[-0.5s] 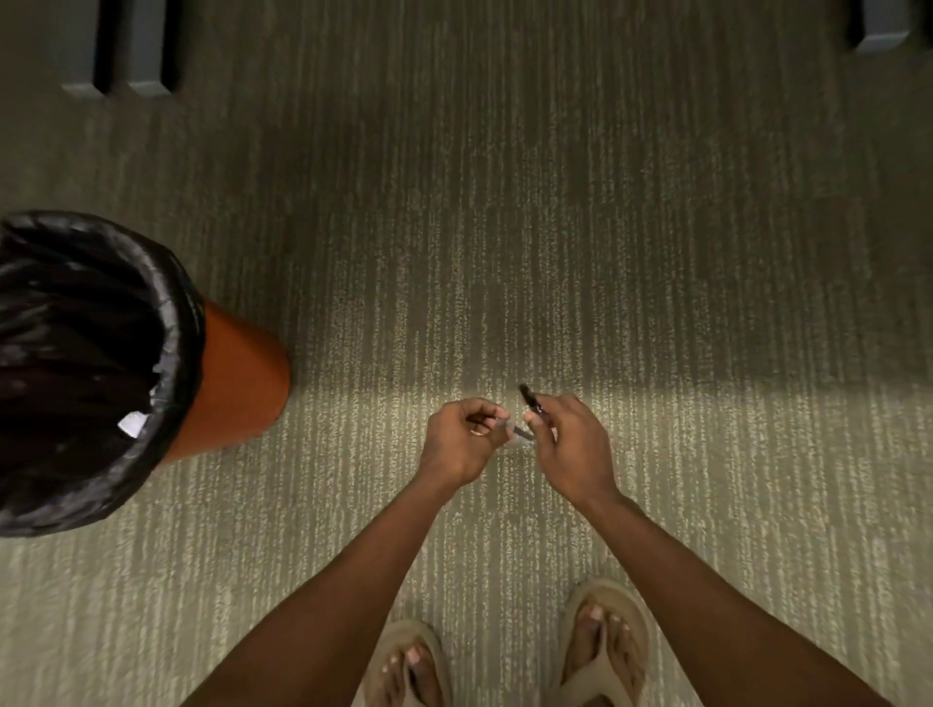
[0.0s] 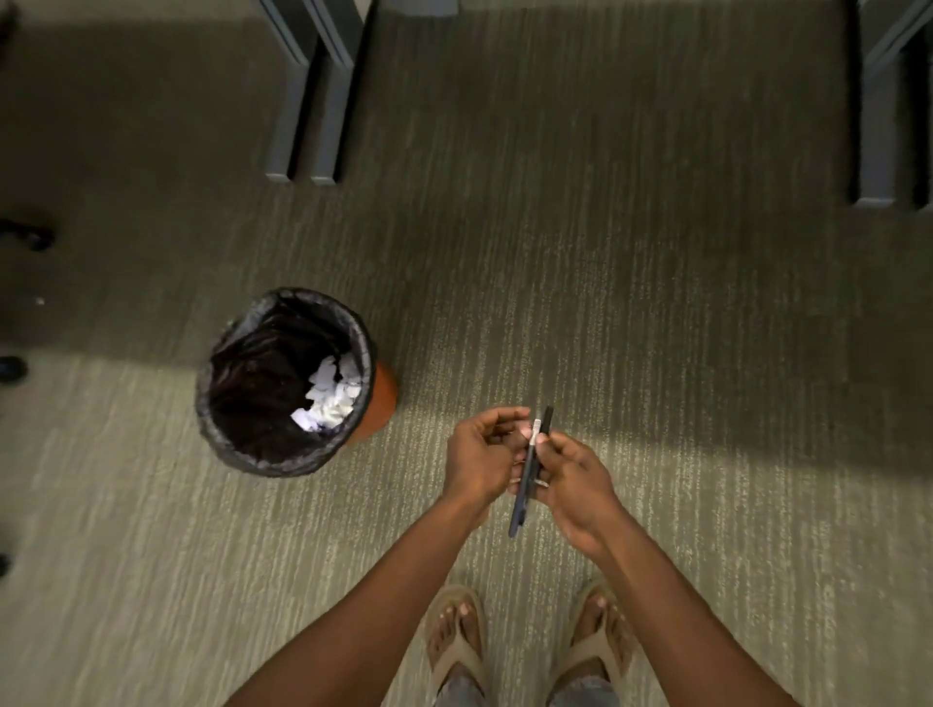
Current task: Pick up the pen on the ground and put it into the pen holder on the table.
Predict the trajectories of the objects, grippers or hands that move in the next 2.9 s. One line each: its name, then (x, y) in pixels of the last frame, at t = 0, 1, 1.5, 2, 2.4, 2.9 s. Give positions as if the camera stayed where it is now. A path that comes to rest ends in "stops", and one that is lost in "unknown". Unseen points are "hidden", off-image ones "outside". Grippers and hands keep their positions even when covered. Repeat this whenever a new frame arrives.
dark pens held as a bunch: (531, 469) hidden hidden hidden outside hidden

